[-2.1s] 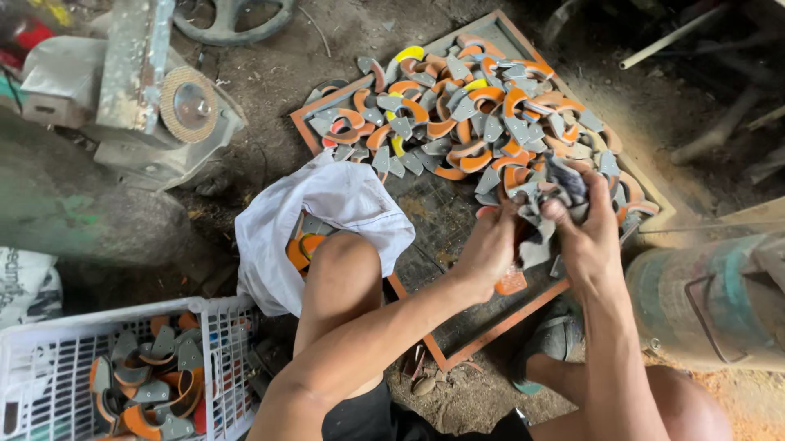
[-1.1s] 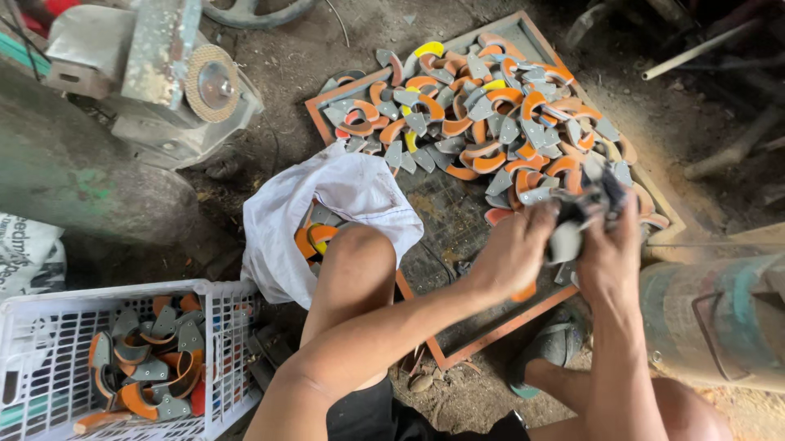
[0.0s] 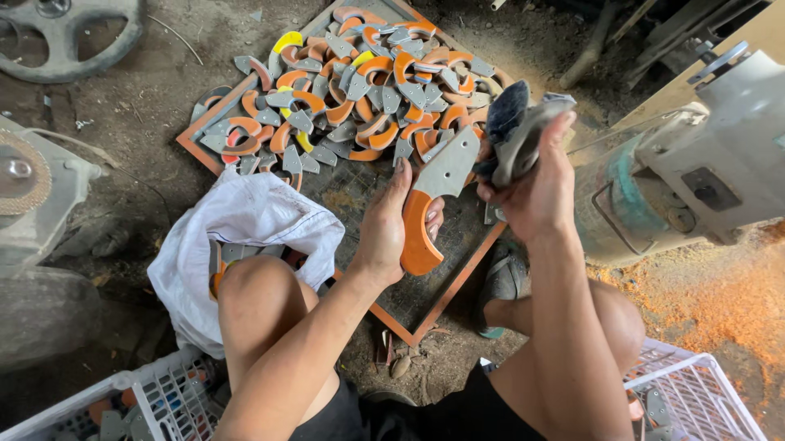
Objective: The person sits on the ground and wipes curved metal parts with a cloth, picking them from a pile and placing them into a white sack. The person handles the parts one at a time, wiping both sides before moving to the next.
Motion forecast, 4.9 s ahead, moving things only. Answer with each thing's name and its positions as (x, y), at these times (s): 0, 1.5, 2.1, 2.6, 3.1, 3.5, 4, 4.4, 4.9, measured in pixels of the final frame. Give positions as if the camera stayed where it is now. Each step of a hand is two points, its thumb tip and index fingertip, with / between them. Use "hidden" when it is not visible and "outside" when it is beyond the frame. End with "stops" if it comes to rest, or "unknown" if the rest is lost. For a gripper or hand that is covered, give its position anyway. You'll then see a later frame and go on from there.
gray and dark blue cloth: (521, 132) (482, 150) (397, 219) (479, 173) (499, 145) (450, 198) (463, 179) (524, 165) (462, 167)
curved orange and gray metal part: (432, 196) (439, 203) (406, 148) (424, 166) (440, 195) (426, 235) (442, 231) (449, 219) (448, 234)
left hand: (397, 164)/(438, 174) (418, 176)/(440, 181) (383, 141)/(410, 159) (392, 158)/(424, 145) (410, 172)/(450, 191) (424, 179)/(450, 209) (434, 183)/(470, 219) (408, 176)/(460, 177) (433, 199)/(455, 240)
right hand: (556, 118)/(494, 138) (481, 134)/(468, 151) (419, 202)/(424, 180) (501, 144)/(484, 133) (513, 146)/(499, 118) (439, 212)/(450, 137) (454, 185)/(473, 154) (521, 144)/(500, 132) (467, 148)/(456, 145)

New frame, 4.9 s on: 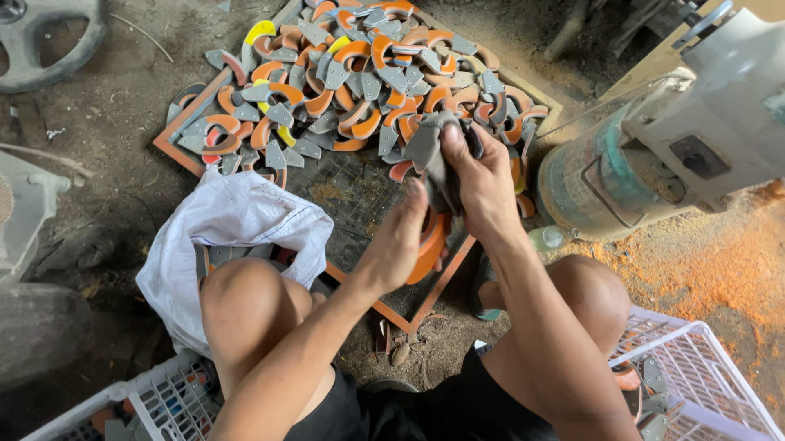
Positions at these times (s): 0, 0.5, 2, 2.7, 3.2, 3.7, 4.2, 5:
gray and dark blue cloth: (439, 153) (472, 133) (506, 150) (492, 128) (479, 111) (577, 88) (574, 130) (380, 226)
curved orange and gray metal part: (432, 223) (442, 205) (428, 203) (289, 163) (246, 262) (246, 262) hidden hidden
curved orange and gray metal part: hidden hidden hidden hidden hidden (427, 134) (441, 119) (375, 137)
left hand: (409, 189)/(439, 229) (405, 181)/(453, 209) (380, 175)/(442, 168) (300, 196)/(276, 153) (260, 209)/(250, 187) (422, 143)/(416, 128) (408, 91)/(412, 96) (327, 140)/(379, 128)
right hand: (442, 133)/(432, 131) (480, 120)/(464, 117) (500, 124)/(477, 117) (491, 117)/(481, 125) (518, 91)/(478, 99) (580, 93)/(578, 88) (562, 124)/(571, 102) (370, 237)/(375, 210)

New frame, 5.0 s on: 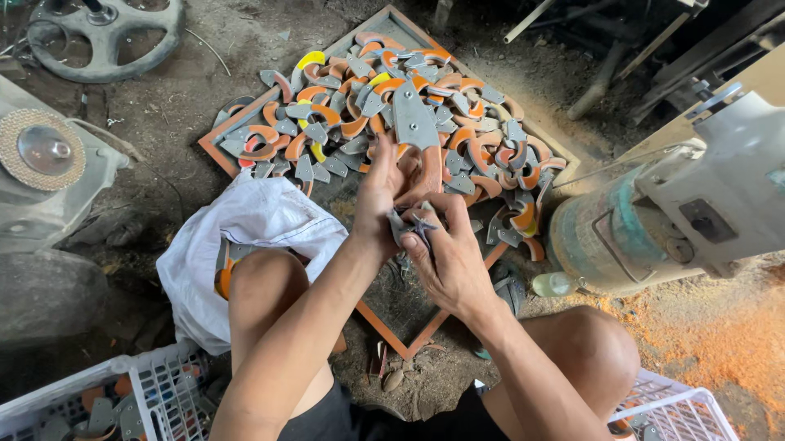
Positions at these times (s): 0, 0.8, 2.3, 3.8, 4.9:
gray and dark blue cloth: (415, 227) (496, 185) (557, 159) (480, 191) (481, 180)
curved orange and gray metal part: (420, 147) (460, 180) (437, 169) (453, 211) (453, 222)
left hand: (377, 145)/(423, 140) (433, 161)/(470, 183) (419, 155)/(427, 157) (426, 185)/(459, 226) (428, 180)/(462, 213)
right hand: (405, 235)/(411, 212) (503, 175)/(495, 156) (590, 133)/(554, 136) (463, 202)/(477, 173) (461, 189)/(478, 169)

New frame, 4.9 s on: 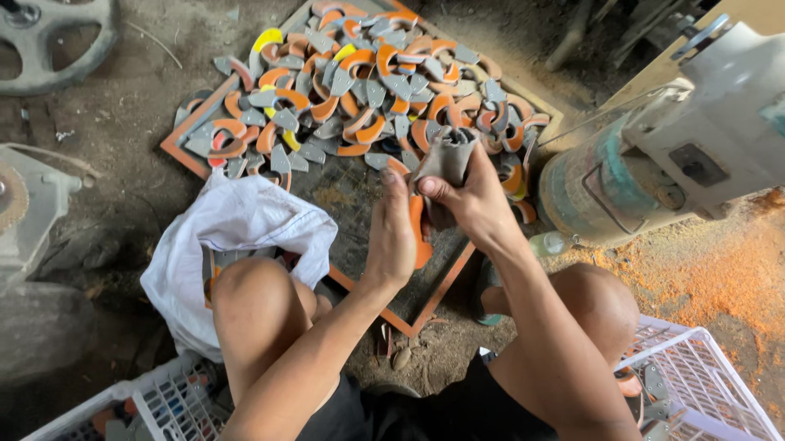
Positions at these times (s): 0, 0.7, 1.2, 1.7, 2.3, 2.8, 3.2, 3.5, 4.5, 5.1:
gray and dark blue cloth: (444, 165) (482, 145) (481, 141) (424, 201) (438, 156) (430, 173) (347, 176) (306, 208) (404, 148) (370, 139)
curved orange and gray metal part: (420, 214) (421, 192) (423, 200) (390, 133) (392, 162) (254, 238) (293, 240) (312, 249) (198, 256) (204, 265)
left hand: (385, 174)/(428, 202) (362, 166)/(432, 190) (388, 165)/(434, 193) (364, 146)/(372, 129) (347, 138)/(351, 104) (166, 223)/(230, 202) (206, 222)/(262, 199) (243, 217)/(294, 195) (227, 283)/(227, 261) (359, 126)/(373, 127)
right hand: (423, 178)/(439, 153) (484, 116)/(462, 130) (491, 113)/(469, 127) (415, 185)/(416, 175) (430, 143)/(427, 151) (430, 131)/(413, 151) (373, 160)/(346, 146) (299, 248)/(299, 181) (390, 129)/(394, 143) (395, 196)/(399, 144)

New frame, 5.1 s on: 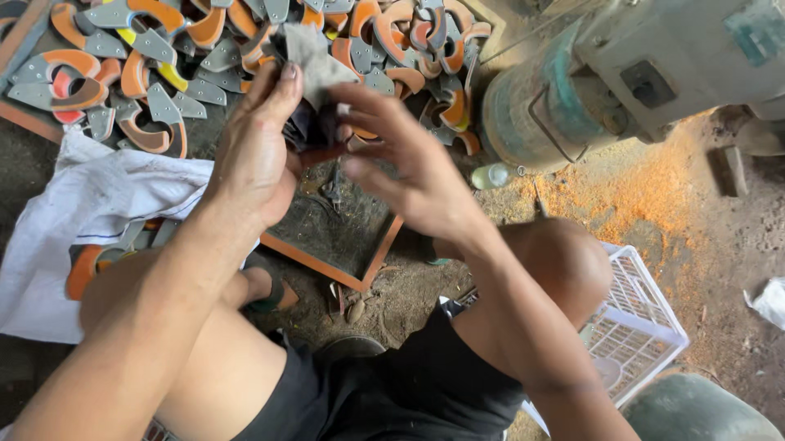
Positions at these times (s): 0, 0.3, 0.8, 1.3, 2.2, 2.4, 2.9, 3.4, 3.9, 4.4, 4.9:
gray and dark blue cloth: (313, 86) (376, 104) (530, 87) (530, 93) (457, 131) (409, 165) (456, 70) (473, 55) (539, 54) (353, 203) (474, 107)
curved orange and gray metal part: hidden hidden hidden (324, 106) (427, 217) (453, 118) (415, 164) (395, 152) (351, 121) (319, 130) (387, 173)
left hand: (294, 67)/(317, 67) (362, 99)/(376, 86) (444, 48)/(449, 57) (344, 108)/(327, 103) (416, 192)/(425, 175) (406, 167)/(424, 156) (382, 152)/(415, 150) (355, 134)/(400, 143) (369, 137)/(366, 92) (232, 75)/(334, 75) (307, 113)/(402, 113)
right hand: (355, 168)/(356, 94) (450, 144)/(469, 86) (500, 91)/(549, 71) (593, 43)/(550, 40) (487, 76)/(484, 59) (422, 183)/(431, 141) (495, 81)/(500, 66) (475, 79)/(480, 38) (565, 33)/(509, 9) (360, 193)/(375, 163) (512, 35)/(465, 32)

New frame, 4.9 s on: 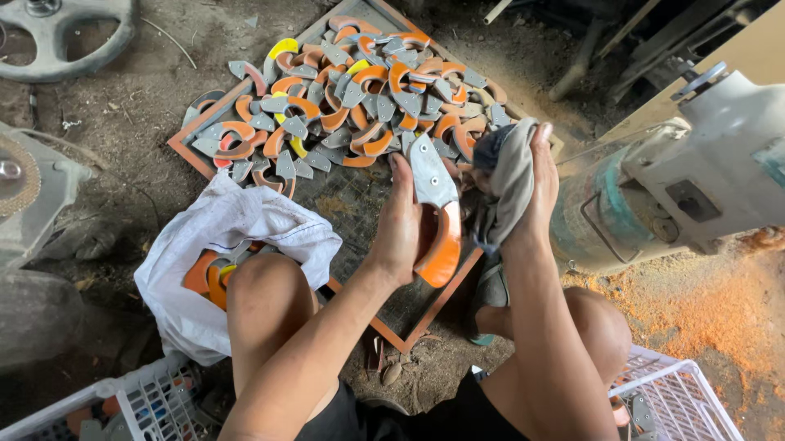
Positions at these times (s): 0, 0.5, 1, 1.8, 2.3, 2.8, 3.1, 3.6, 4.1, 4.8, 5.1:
gray and dark blue cloth: (505, 178) (471, 219) (466, 213) (478, 187) (486, 184) (447, 210) (515, 190) (435, 217) (516, 175) (482, 181) (481, 161)
curved orange and gray metal part: (439, 208) (439, 243) (436, 248) (444, 249) (441, 245) (429, 247) (436, 236) (399, 188) (403, 166) (427, 201) (331, 127)
left hand: (395, 163)/(454, 173) (434, 179)/(474, 199) (435, 183)/(447, 171) (439, 185)/(464, 177) (432, 191)/(468, 190) (423, 179)/(463, 205) (441, 185)/(446, 195) (370, 151)/(404, 151) (367, 152)/(401, 159) (408, 183)/(431, 175) (336, 152)/(301, 95)
right hand: (532, 134)/(503, 132) (458, 220)/(466, 157) (456, 218)/(457, 170) (461, 179)/(456, 165) (492, 172)/(484, 149) (449, 206)/(451, 172) (528, 150)/(506, 144) (424, 228)/(417, 212) (513, 170)/(507, 156) (475, 169)/(466, 152) (460, 169)/(465, 149)

